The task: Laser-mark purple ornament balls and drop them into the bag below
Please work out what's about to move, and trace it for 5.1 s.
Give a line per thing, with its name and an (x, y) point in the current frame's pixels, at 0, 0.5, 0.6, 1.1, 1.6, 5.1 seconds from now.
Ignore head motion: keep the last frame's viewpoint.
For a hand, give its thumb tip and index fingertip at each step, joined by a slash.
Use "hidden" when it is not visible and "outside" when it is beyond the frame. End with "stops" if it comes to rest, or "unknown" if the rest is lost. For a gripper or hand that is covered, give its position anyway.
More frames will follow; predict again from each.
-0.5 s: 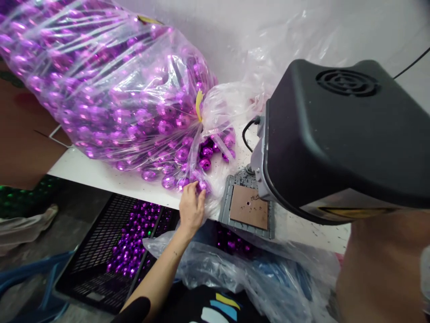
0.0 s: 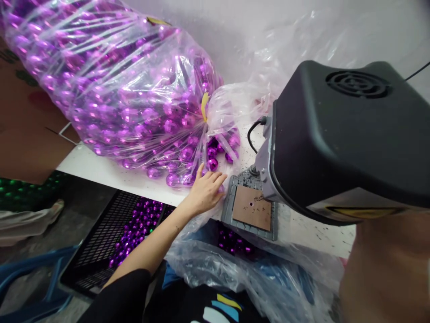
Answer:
purple ornament ball: (210, 187) (215, 187) (216, 186) (221, 188) (221, 186) (247, 222)
left hand: (223, 190)/(228, 178) (216, 191)/(218, 181) (214, 192)/(218, 182) (226, 190)/(221, 186) (231, 194)/(223, 174) (253, 232)/(250, 208)

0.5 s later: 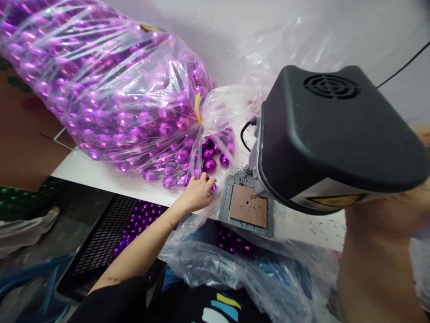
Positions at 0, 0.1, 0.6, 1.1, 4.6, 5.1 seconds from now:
purple ornament ball: (212, 188) (213, 187) (218, 188) (218, 185) (244, 220) hidden
purple ornament ball: (210, 165) (210, 165) (210, 165) (210, 165) (210, 165) (220, 169)
left hand: (213, 191)/(215, 182) (211, 192)/(215, 182) (223, 190)/(219, 186) (228, 193)/(219, 174) (250, 230)/(246, 206) (218, 174)/(221, 166)

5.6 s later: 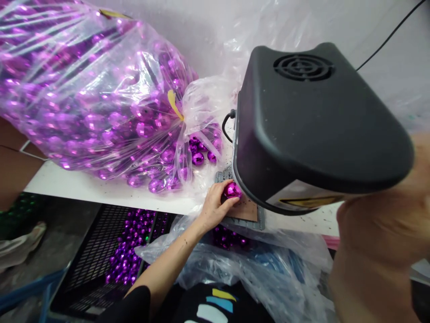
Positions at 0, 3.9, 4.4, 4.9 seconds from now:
purple ornament ball: (198, 159) (191, 164) (199, 170) (207, 187)
left hand: (238, 198)/(233, 181) (203, 172)/(204, 161) (208, 176)/(199, 160) (214, 195)/(207, 178)

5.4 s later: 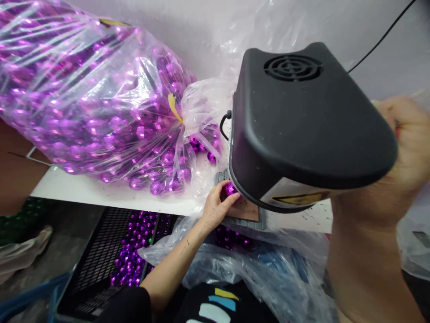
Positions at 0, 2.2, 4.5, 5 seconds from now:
purple ornament ball: (230, 189) (240, 196) hidden hidden
large clear bag of purple balls: (95, 100) (95, 100) (44, 95) (44, 100)
red-tipped machine lever: (398, 132) (392, 196) hidden (385, 132)
left hand: (238, 194)/(233, 183) (248, 205)/(242, 188) (136, 121)/(142, 102) (94, 126)/(84, 111)
right hand: (362, 103)/(340, 137) (345, 185)/(330, 175) unknown

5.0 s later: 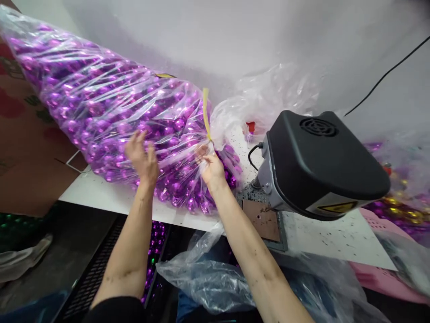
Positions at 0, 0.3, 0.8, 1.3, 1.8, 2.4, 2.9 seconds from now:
purple ornament ball: hidden hidden hidden (216, 189) (209, 207) (248, 218) (250, 210)
large clear bag of purple balls: (128, 124) (130, 119) (145, 131) stops
right hand: (207, 144)/(201, 144) (192, 160)/(194, 157) (197, 208)/(193, 187) (274, 254)/(262, 253) (225, 228)/(217, 206) (319, 258)/(301, 238) (390, 211)/(372, 198)

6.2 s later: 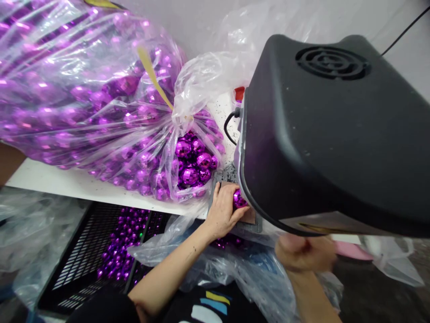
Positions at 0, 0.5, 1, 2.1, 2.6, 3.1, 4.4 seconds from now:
purple ornament ball: (240, 198) (234, 211) (220, 251) hidden hidden hidden hidden
purple ornament ball: hidden hidden hidden (221, 205) (136, 218) hidden hidden
left hand: (249, 208)/(247, 192) (239, 218)/(238, 199) (201, 178)/(193, 163) (221, 213)/(219, 191) (140, 222)/(138, 205) (203, 168)/(212, 156) (241, 207)/(241, 191)

